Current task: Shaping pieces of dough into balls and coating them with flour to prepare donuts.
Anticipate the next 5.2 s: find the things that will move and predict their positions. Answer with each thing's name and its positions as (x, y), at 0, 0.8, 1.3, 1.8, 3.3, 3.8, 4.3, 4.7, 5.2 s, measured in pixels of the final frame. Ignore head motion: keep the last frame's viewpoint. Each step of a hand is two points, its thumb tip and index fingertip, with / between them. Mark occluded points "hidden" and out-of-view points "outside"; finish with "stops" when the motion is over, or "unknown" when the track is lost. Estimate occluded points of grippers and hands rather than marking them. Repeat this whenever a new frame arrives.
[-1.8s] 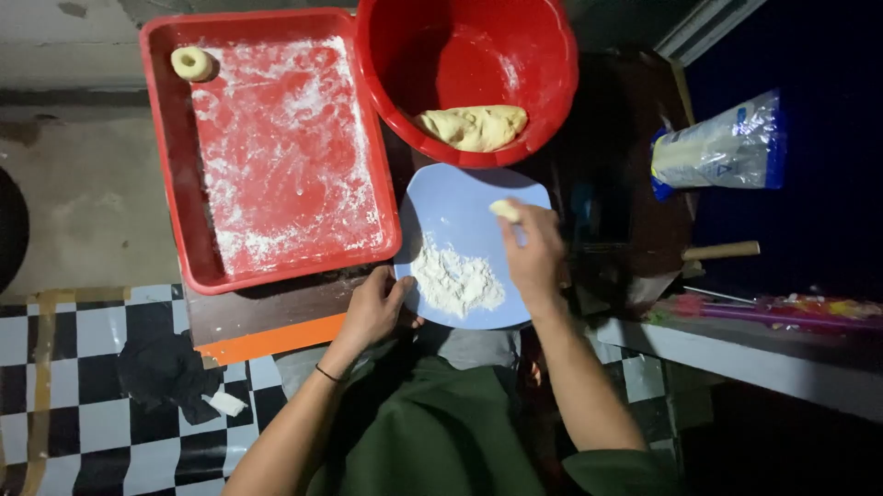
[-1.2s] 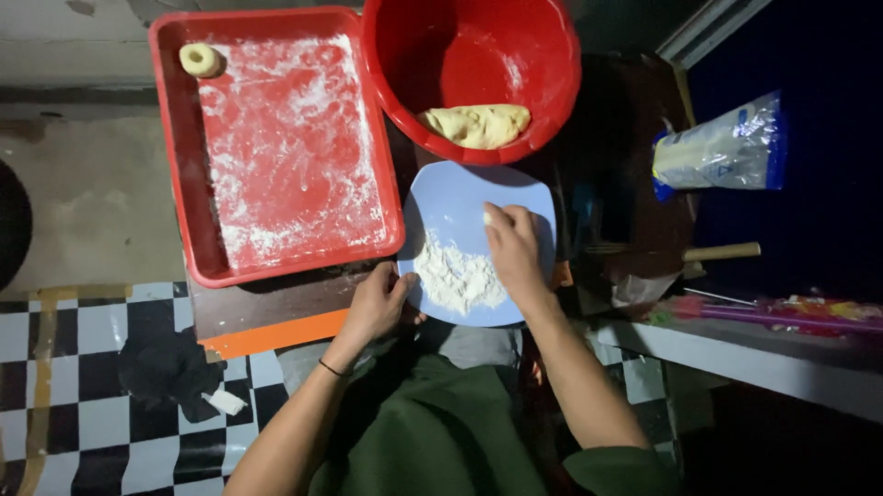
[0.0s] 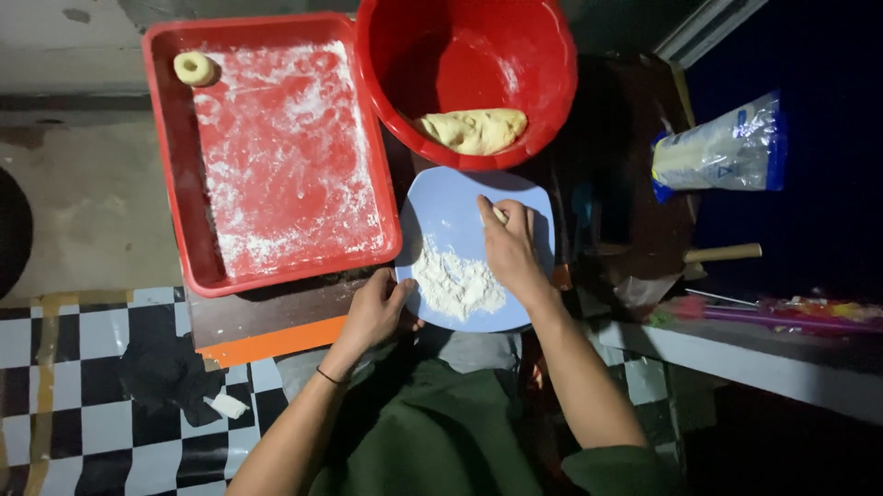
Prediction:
small dough ball: (499, 215) (493, 219) (500, 215) (490, 220) (490, 209) (490, 217) (484, 217) (479, 215) (488, 215)
right hand: (481, 226)/(475, 198) (480, 220)/(486, 203) (496, 223)/(507, 190) (480, 229)/(488, 209) (484, 215)/(487, 195) (482, 220)/(495, 192) (473, 222)/(481, 202) (459, 241)/(479, 198) (486, 221)/(485, 203)

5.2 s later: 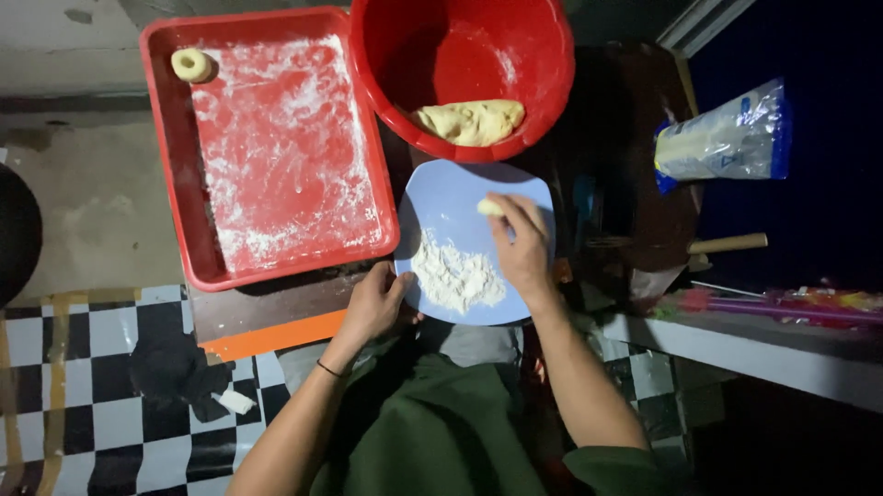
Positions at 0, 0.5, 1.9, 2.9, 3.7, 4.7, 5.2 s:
small dough ball: (490, 208) (486, 216) (501, 209) (484, 213) (484, 211) (524, 200) (485, 212)
right hand: (487, 215)/(487, 196) (484, 220)/(501, 198) (491, 217)/(505, 204) (480, 218)/(480, 193) (479, 217)/(486, 189) (516, 208)/(523, 185) (478, 221)/(484, 196)

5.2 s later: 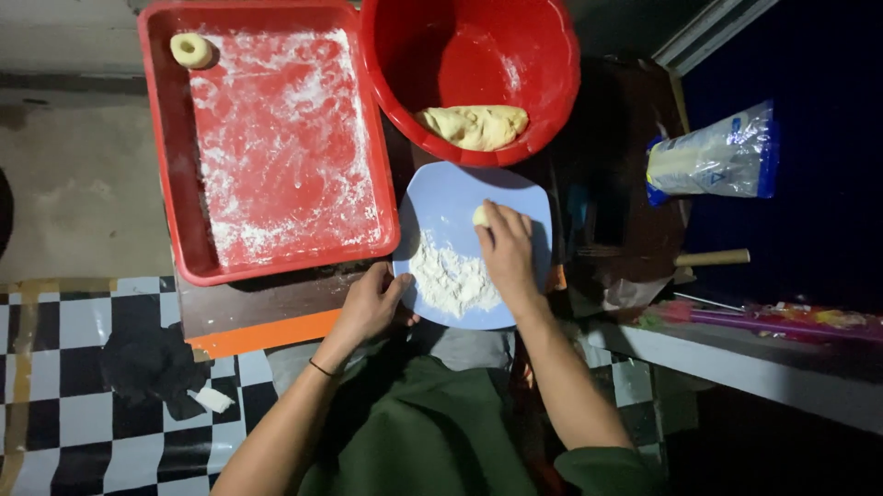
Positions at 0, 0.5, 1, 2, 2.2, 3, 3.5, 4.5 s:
small dough ball: (481, 216) (489, 219) (506, 210) (487, 223) (486, 222) (489, 215) (478, 220) (490, 222)
right hand: (474, 225)/(481, 201) (493, 216)/(497, 200) (498, 217)/(509, 201) (481, 235)/(485, 203) (472, 232)/(487, 209) (481, 225)/(492, 199) (478, 230)/(480, 202) (497, 221)/(511, 193)

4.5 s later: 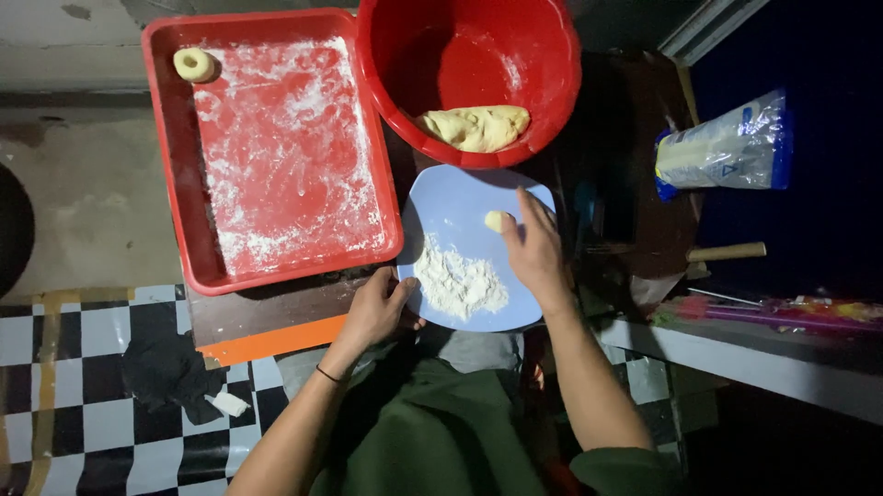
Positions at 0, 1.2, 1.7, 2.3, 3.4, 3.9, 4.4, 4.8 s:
small dough ball: (497, 220) (521, 207) (476, 234) (498, 223) (500, 221) (489, 224) (484, 229) (480, 233)
right hand: (504, 220)/(517, 191) (515, 213)/(522, 190) (475, 241)/(471, 222) (503, 227)/(513, 196) (488, 234)/(497, 208) (480, 231)/(489, 209) (466, 239)/(479, 201) (471, 246)/(476, 211)

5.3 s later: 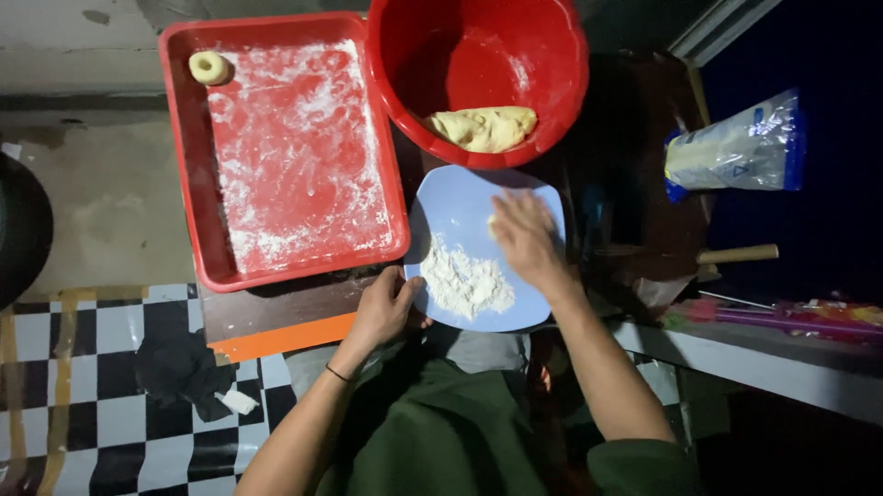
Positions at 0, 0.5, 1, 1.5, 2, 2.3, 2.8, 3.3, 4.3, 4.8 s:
small dough ball: (494, 226) (508, 219) (497, 218) (499, 213) (497, 209) (495, 207) (492, 203) (495, 215) (500, 237) hidden
right hand: (493, 226)/(493, 198) (519, 201)/(528, 175) (484, 228)/(494, 198) (499, 222)/(494, 197) (471, 226)/(473, 205) (494, 215)/(498, 203) (479, 229)/(471, 219) (506, 238)/(500, 216) (486, 239)/(506, 205) (480, 237)/(500, 199)

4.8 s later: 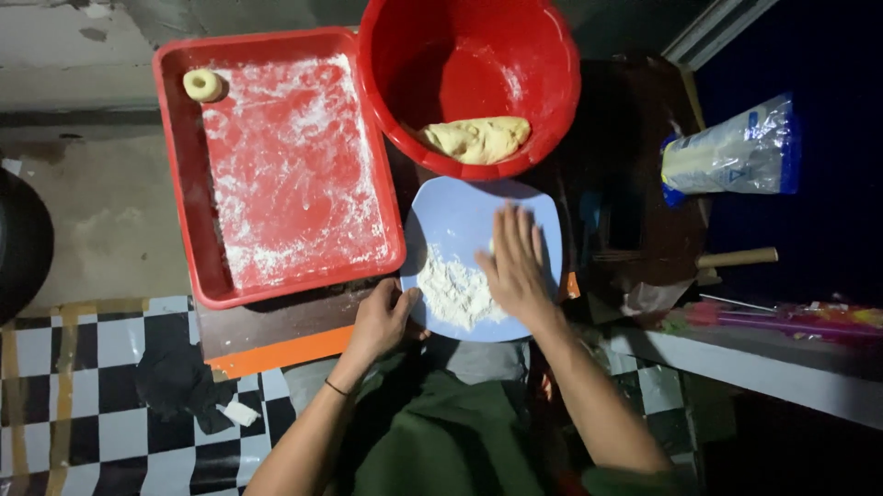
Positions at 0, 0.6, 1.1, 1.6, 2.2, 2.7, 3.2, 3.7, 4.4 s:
right hand: (479, 250)/(497, 212) (486, 210)/(497, 184) (503, 227)/(513, 219) (471, 218)/(490, 193) (487, 251)/(481, 223) (508, 234)/(507, 208) (510, 211)/(509, 223) (495, 227)/(503, 240) (506, 229)/(505, 237)

